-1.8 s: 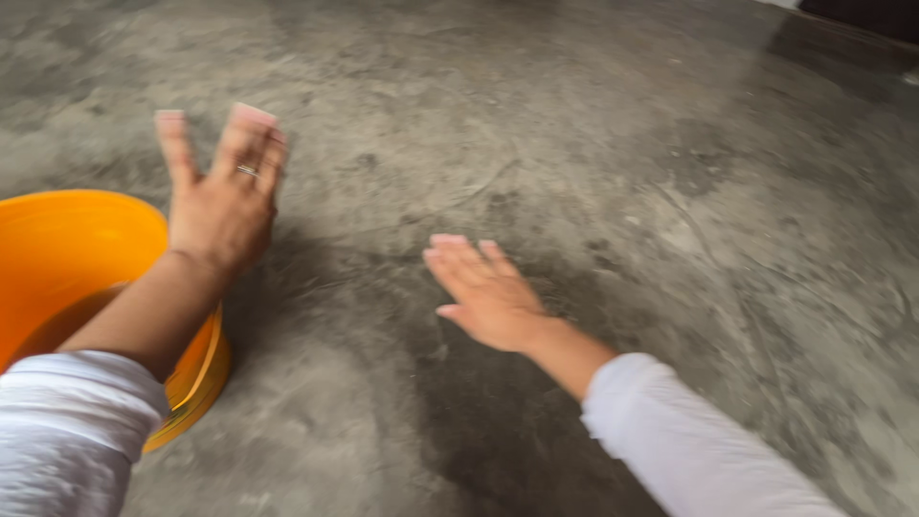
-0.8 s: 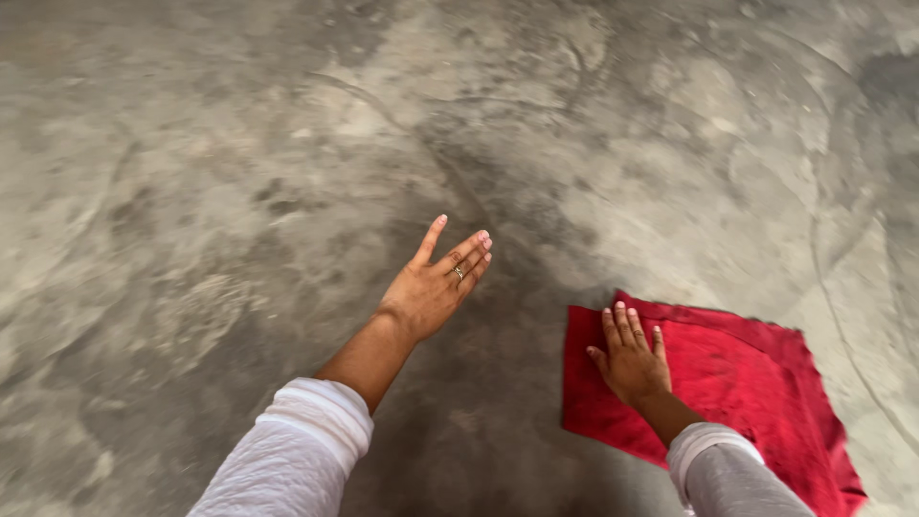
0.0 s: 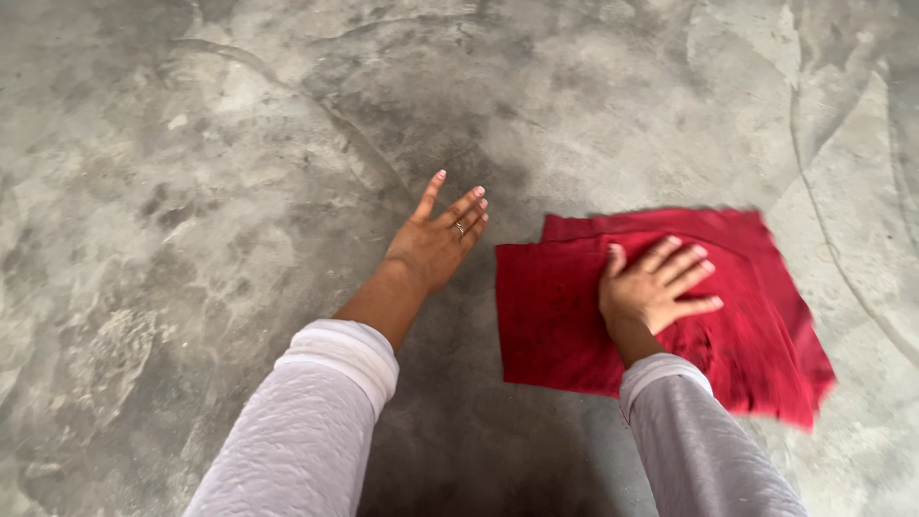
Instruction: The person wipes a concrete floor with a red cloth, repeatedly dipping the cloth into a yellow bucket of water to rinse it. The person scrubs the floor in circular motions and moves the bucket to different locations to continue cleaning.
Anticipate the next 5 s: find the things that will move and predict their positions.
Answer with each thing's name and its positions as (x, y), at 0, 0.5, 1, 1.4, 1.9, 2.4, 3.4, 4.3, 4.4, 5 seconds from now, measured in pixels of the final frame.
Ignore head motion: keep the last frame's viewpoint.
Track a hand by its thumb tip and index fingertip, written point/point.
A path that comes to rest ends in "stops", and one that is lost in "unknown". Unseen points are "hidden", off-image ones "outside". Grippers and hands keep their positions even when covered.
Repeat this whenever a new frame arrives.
red cloth: (661, 309) (549, 300) (709, 256) outside (808, 256) (500, 117) (488, 229) (688, 440) (745, 503) outside
left hand: (446, 249)/(484, 217) (479, 246)/(505, 207) (499, 224)/(500, 180) (468, 190)/(459, 151) (463, 187)/(452, 148) (463, 183)/(448, 141) (460, 175)/(442, 140) (529, 309)/(543, 250) (550, 336)/(570, 276) (612, 426)/(635, 355)
right hand: (613, 247)/(672, 235) (467, 368)/(458, 304) (655, 253)/(679, 216) outside (766, 201)/(836, 203) (493, 144)/(515, 108) (469, 243)/(502, 212) (650, 415)/(692, 395) (703, 459)/(758, 453) outside

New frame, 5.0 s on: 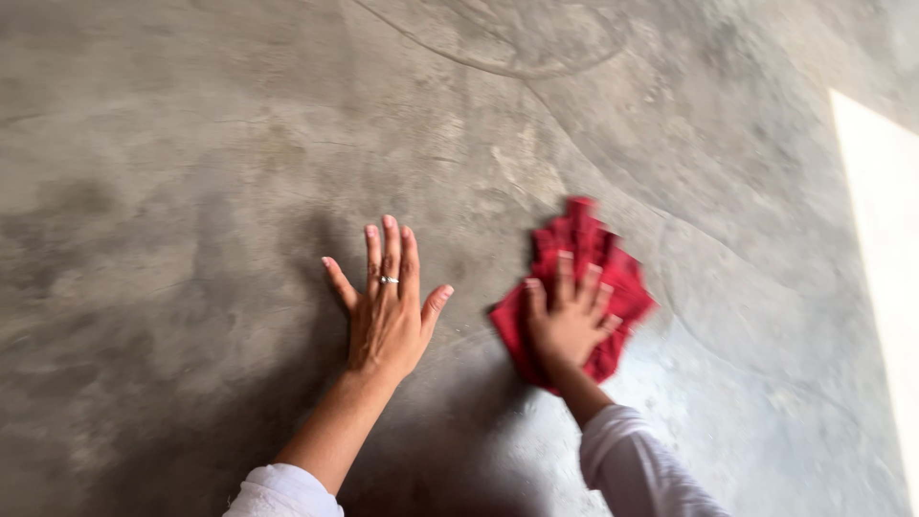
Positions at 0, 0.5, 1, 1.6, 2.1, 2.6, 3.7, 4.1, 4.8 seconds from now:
red cloth: (572, 299) (452, 321) (494, 353) (655, 329) (605, 376) (532, 443) (599, 395) (509, 431) outside
left hand: (449, 288)/(406, 229) (482, 305)/(442, 242) (519, 316)/(495, 254) (594, 313)/(573, 257) (576, 320)/(541, 272) (547, 358)/(500, 315) outside outside outside
right hand: (529, 283)/(567, 255) (409, 365)/(416, 297) (470, 406)/(455, 369) (615, 331)/(629, 297) (557, 406)/(571, 360) outside/(490, 486) (549, 394)/(572, 357) (448, 454)/(468, 401) outside

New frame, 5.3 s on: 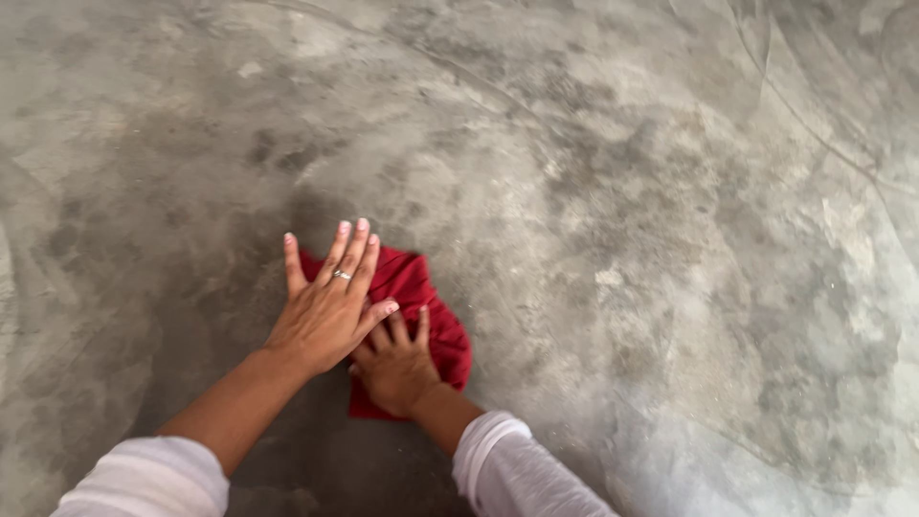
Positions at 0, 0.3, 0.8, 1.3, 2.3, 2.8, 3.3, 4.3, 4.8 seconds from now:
red cloth: (395, 330) (327, 352) (410, 221) (579, 235) (317, 192) (461, 140) (542, 232) (469, 319) (678, 351)
left hand: (393, 306)/(373, 237) (342, 295)/(319, 228) (337, 261)/(296, 212) (325, 291)/(291, 246) (301, 282)/(265, 249) (298, 279)/(261, 245) (293, 283)/(260, 249) (359, 289)/(331, 246) (478, 321)/(467, 263)
right hand: (353, 373)/(346, 333) (296, 395)/(275, 365) (377, 244)/(374, 207) (550, 229)/(570, 204) (292, 213)/(277, 177) (432, 140)/(443, 112) (508, 232)/(528, 201) (435, 340)/(432, 301) (640, 347)/(657, 317)

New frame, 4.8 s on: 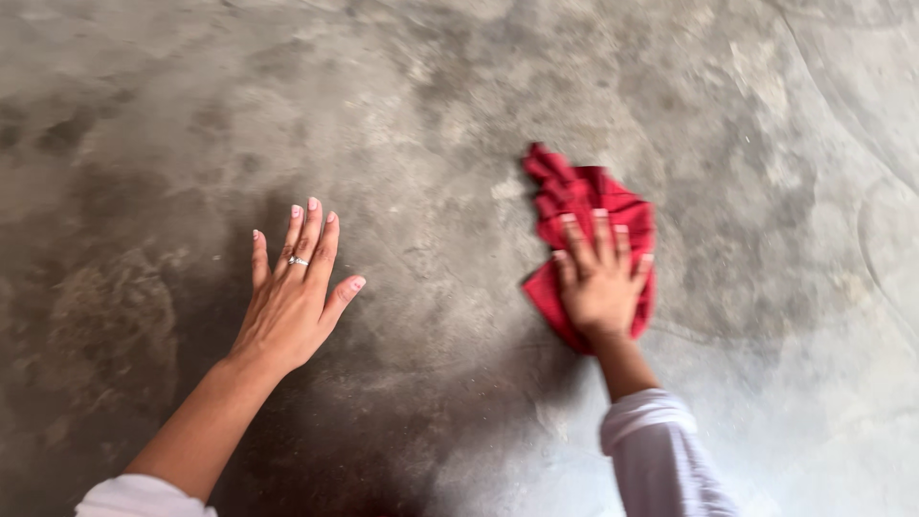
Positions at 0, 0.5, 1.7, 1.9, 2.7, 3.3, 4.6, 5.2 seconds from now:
red cloth: (596, 251) (744, 376) (490, 354) (439, 369) (524, 315) (586, 348) (648, 409) (521, 438)
left hand: (357, 280)/(327, 215) (447, 308)/(435, 235) (435, 323)/(417, 238) (423, 314)/(397, 225) (469, 381)/(448, 291) (450, 447)/(421, 366) outside outside
right hand: (556, 258)/(569, 220) (704, 358)/(739, 337) (435, 364)/(450, 317) (382, 396)/(379, 347) (485, 334)/(479, 290) (543, 359)/(549, 316) (605, 400)/(632, 364) (468, 436)/(490, 391)

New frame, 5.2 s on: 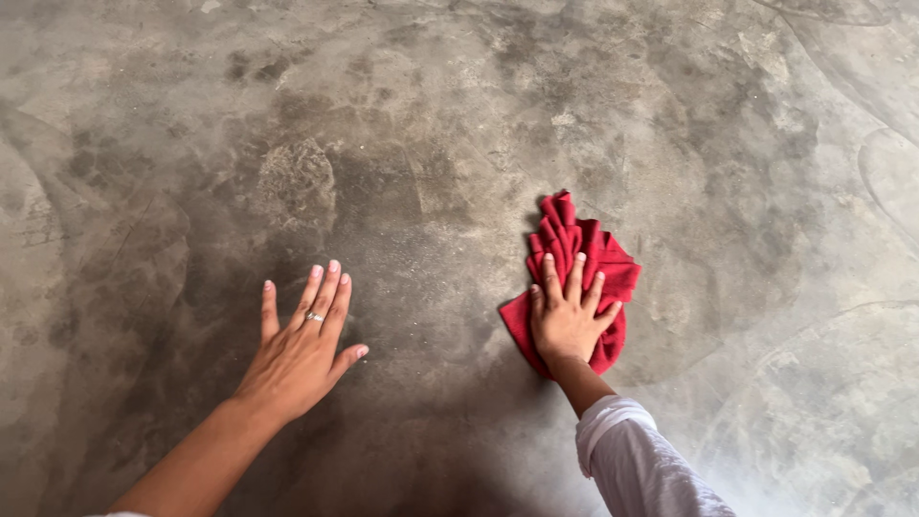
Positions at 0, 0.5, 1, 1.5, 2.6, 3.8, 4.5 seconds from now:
red cloth: (574, 290) (427, 272) (247, 357) (224, 348) (447, 175) (402, 307) (517, 393)
left hand: (364, 346)/(345, 272) (272, 341)/(241, 266) (180, 342)/(130, 267) (196, 310)/(125, 262) (227, 285)/(175, 233) (368, 330)/(344, 257) (416, 390)/(407, 310)
right hand: (532, 289)/(550, 256) (384, 287)/(388, 248) (204, 395)/(191, 357) (174, 396)/(170, 360) (416, 178)/(430, 149) (357, 331)/(369, 286) (476, 408)/(479, 368)

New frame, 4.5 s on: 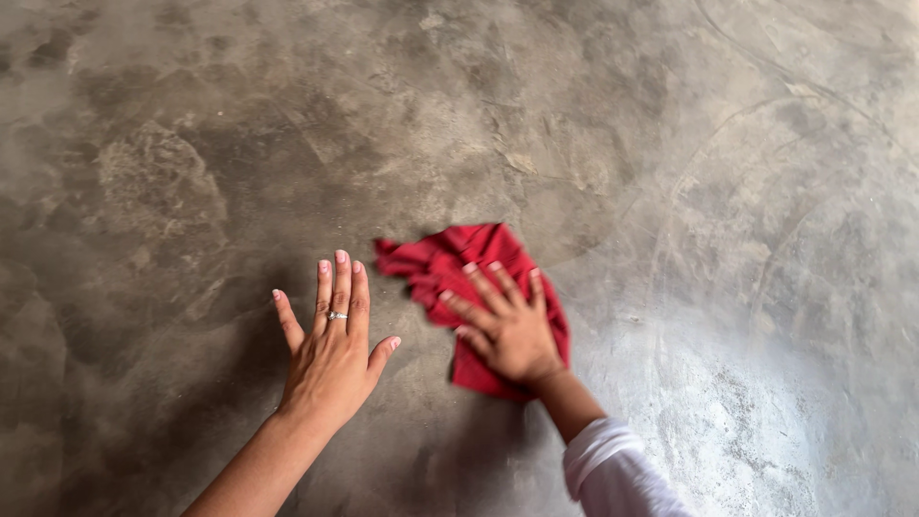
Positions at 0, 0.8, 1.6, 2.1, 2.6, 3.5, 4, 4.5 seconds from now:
red cloth: (491, 302) (596, 295) (599, 429) (674, 364) (676, 429) outside outside outside
left hand: (397, 338)/(355, 264) (442, 377)/(415, 299) (434, 468)/(402, 389) (472, 475)/(437, 392) (446, 513)/(400, 441) outside/(309, 452) outside/(279, 473) outside
right hand: (459, 332)/(448, 294) (537, 312)/(544, 268) (503, 439)/(481, 403) (575, 345)/(578, 305) (599, 404)/(611, 363) (399, 507)/(391, 458) (351, 493)/(322, 454) outside/(367, 462)

